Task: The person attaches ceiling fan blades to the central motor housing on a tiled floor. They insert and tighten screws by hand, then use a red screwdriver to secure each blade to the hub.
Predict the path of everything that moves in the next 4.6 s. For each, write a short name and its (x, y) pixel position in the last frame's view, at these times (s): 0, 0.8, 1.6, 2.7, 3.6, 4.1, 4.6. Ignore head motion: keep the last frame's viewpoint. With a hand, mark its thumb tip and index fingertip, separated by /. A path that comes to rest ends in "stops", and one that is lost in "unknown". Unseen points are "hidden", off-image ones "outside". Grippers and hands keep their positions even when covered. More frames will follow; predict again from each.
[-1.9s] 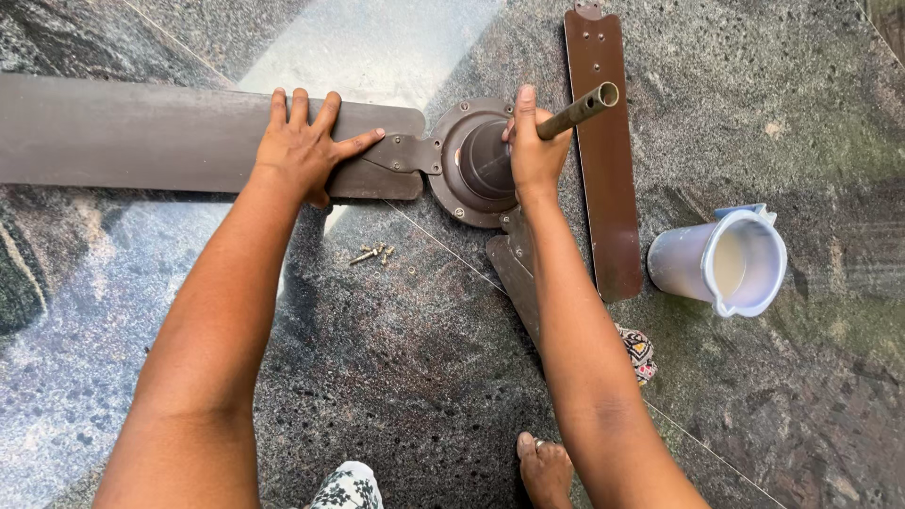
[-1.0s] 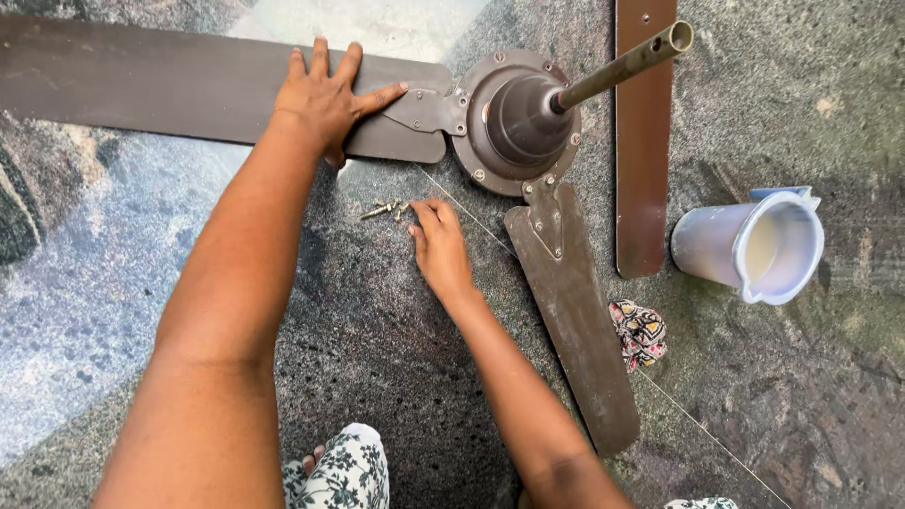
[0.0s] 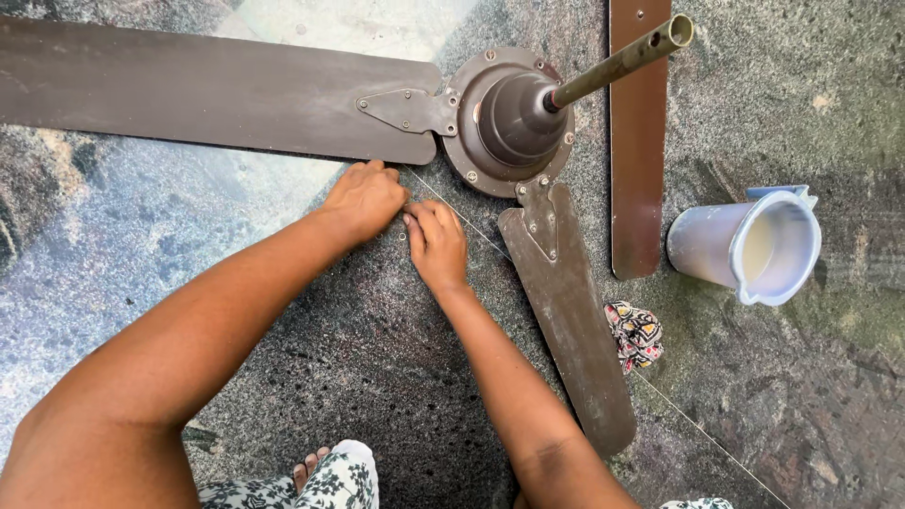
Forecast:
small metal screw: hidden hidden (430, 192) (450, 102) (443, 102) (458, 107) (448, 124)
left hand: (394, 204)/(397, 200) (395, 213)/(393, 201) (427, 198)/(428, 184) (442, 99)/(441, 98) (434, 100)/(428, 96) (456, 116)/(449, 113) (446, 117)/(444, 125)
right hand: (408, 215)/(410, 207) (419, 204)/(423, 203) (446, 199)/(442, 187) (468, 136)/(475, 104) (471, 160)/(468, 147) (476, 153)/(483, 125) (453, 131)/(449, 117)

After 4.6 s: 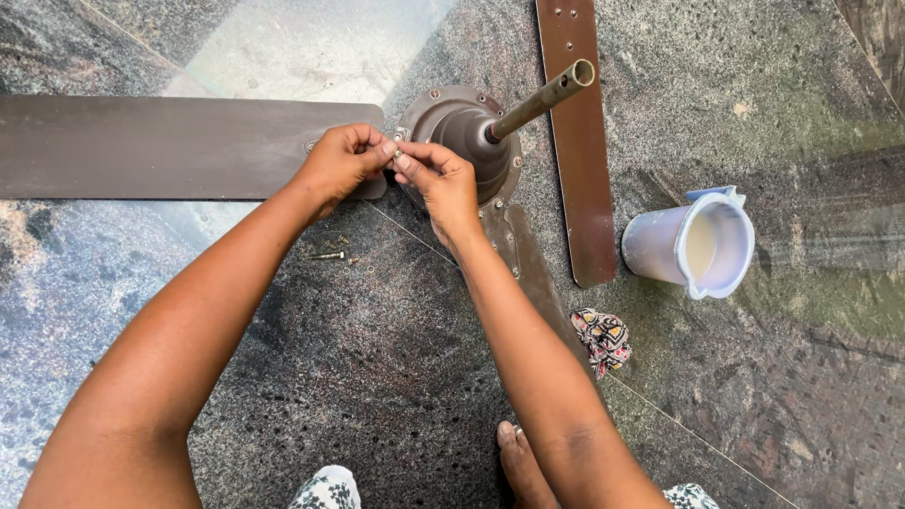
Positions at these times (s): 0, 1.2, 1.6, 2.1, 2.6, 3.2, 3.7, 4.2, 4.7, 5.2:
small metal screw: (396, 153) (411, 135) (401, 129) (404, 129) (405, 129) (404, 129) (401, 130) hidden hidden hidden
left hand: (393, 146)/(393, 154) (354, 209)/(392, 122) stops
right hand: (400, 159)/(395, 146) (420, 137)/(420, 124) (410, 104)/(402, 101) (414, 120)/(406, 117) (414, 126)/(406, 117) (416, 125)/(407, 115) (410, 131)/(404, 126) (412, 131)/(407, 134) (402, 131)/(403, 124) (395, 114)/(406, 110)

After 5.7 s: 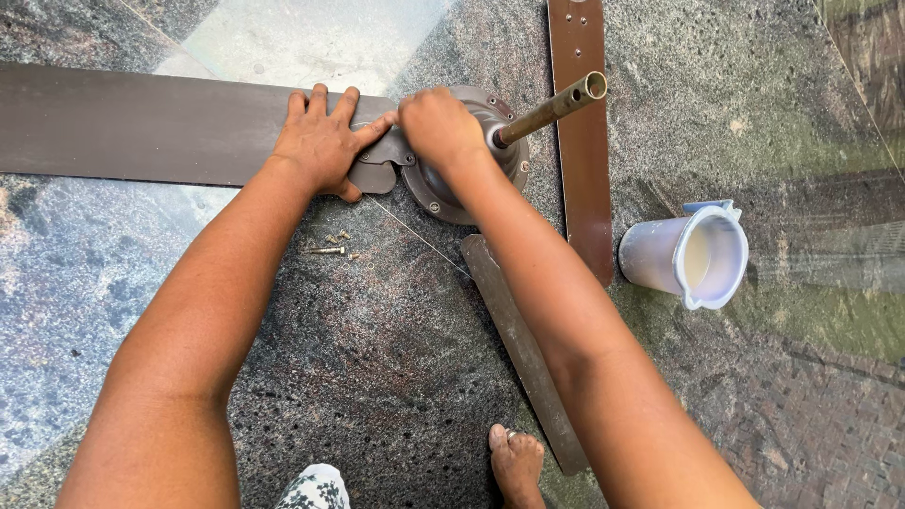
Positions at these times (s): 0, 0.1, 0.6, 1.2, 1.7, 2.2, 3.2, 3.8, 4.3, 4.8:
small metal screw: hidden hidden hidden hidden (398, 209) (416, 202) (405, 158) stops
left hand: (353, 205)/(394, 119) (353, 205)/(394, 119) (359, 201)/(396, 111) (355, 211)/(347, 212) (390, 217)/(392, 205) (408, 202)/(417, 198) (403, 151)/(403, 148) (392, 160)/(405, 155) (402, 160)/(401, 160) (392, 161)/(412, 152)
right hand: (409, 116)/(416, 113) (408, 125)/(409, 110) (382, 142)/(399, 146) (385, 265)/(377, 256) (407, 211)/(407, 205) (418, 219)/(427, 189) (461, 172)/(497, 197) (462, 131)/(498, 117) stops

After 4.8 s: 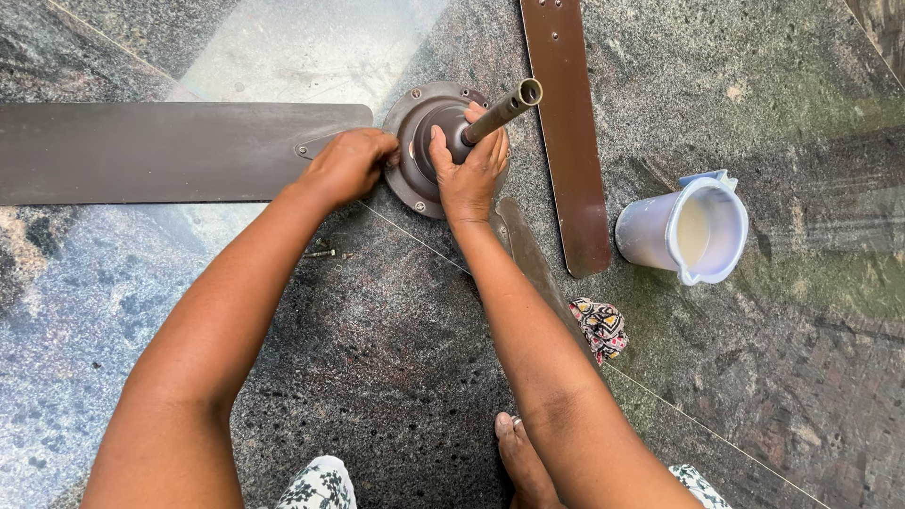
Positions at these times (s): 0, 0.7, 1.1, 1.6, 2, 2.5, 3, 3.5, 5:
left hand: (374, 166)/(393, 156) (389, 154)/(381, 166) (390, 171)/(381, 147) (387, 167)/(381, 144) (391, 170)/(380, 146) (390, 159)/(384, 151) (388, 141)/(369, 135) (395, 139)/(398, 127) (306, 259)/(312, 248)
right hand: (433, 134)/(469, 114) (434, 133)/(472, 110) (434, 133)/(471, 111) (432, 134)/(469, 112) (433, 132)/(469, 110) (433, 133)/(469, 111) (434, 135)/(471, 113) (433, 137)/(469, 115) (346, 272)/(339, 257)

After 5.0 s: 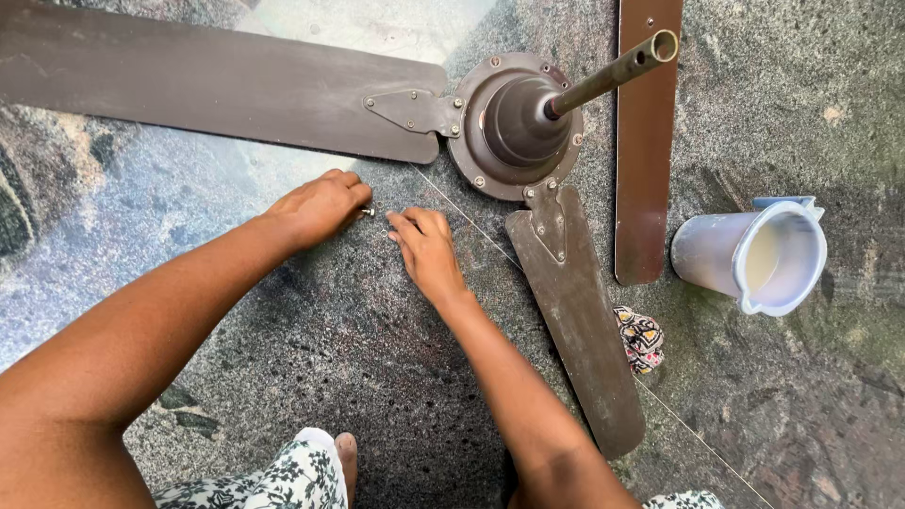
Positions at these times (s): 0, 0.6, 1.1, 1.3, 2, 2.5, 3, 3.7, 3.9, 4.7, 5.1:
brown fan blade: (646, 136) (646, 136) (646, 136) (646, 136) (646, 136) (646, 136) (640, 116) (762, 24) (770, 40) (740, 32) (656, 79)
small metal screw: hidden hidden (419, 194) (424, 193) (500, 175) (660, 160) (810, 118) hidden hidden hidden hidden
left hand: (355, 215)/(362, 204) (378, 196)/(380, 193) (416, 187)/(419, 184) (417, 188)/(423, 182) (464, 173)/(469, 141) (543, 180)/(533, 155) (606, 198)/(583, 165) (715, 41)/(711, 32) (698, 76)/(701, 68) outside (473, 7)/(469, 21)
right hand: (393, 235)/(388, 218) (421, 210)/(421, 202) (425, 201)/(425, 192) (429, 199)/(428, 194) (502, 184)/(503, 180) (663, 153)/(665, 151) (809, 120)/(817, 117) (804, 102)/(801, 95) (832, 72)/(812, 65) (775, 67)/(776, 48) (742, 112)/(740, 90)

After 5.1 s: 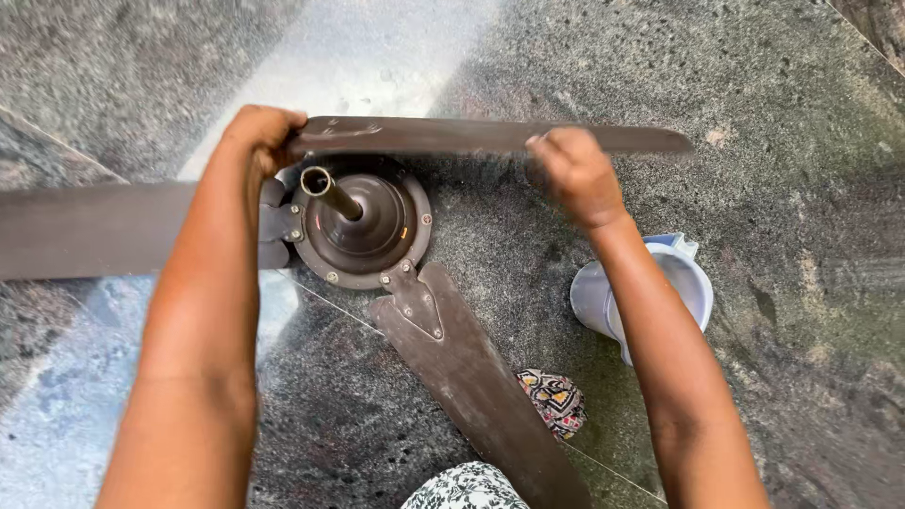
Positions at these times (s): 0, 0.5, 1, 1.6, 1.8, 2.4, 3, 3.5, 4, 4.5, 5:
brown fan blade: (481, 137) (459, 60) (471, 56) (445, 74) (441, 74) (438, 74) (433, 74) stops
left hand: (305, 108)/(310, 118) (368, 114)/(357, 83) (364, 145)/(357, 115) (378, 151)/(360, 120) (378, 155)/(364, 126) (380, 160)/(365, 132) (381, 161)/(363, 132) (381, 162)/(363, 133) stops
right hand: (555, 157)/(536, 140) (469, 118)/(460, 124) (468, 132)/(468, 135) (459, 128)/(461, 126) (462, 125)/(463, 122) (406, 164)/(401, 158) (393, 167)/(393, 161) (394, 168)/(388, 163) (400, 172)/(385, 169) (383, 169)/(399, 165) (396, 176)/(390, 171)

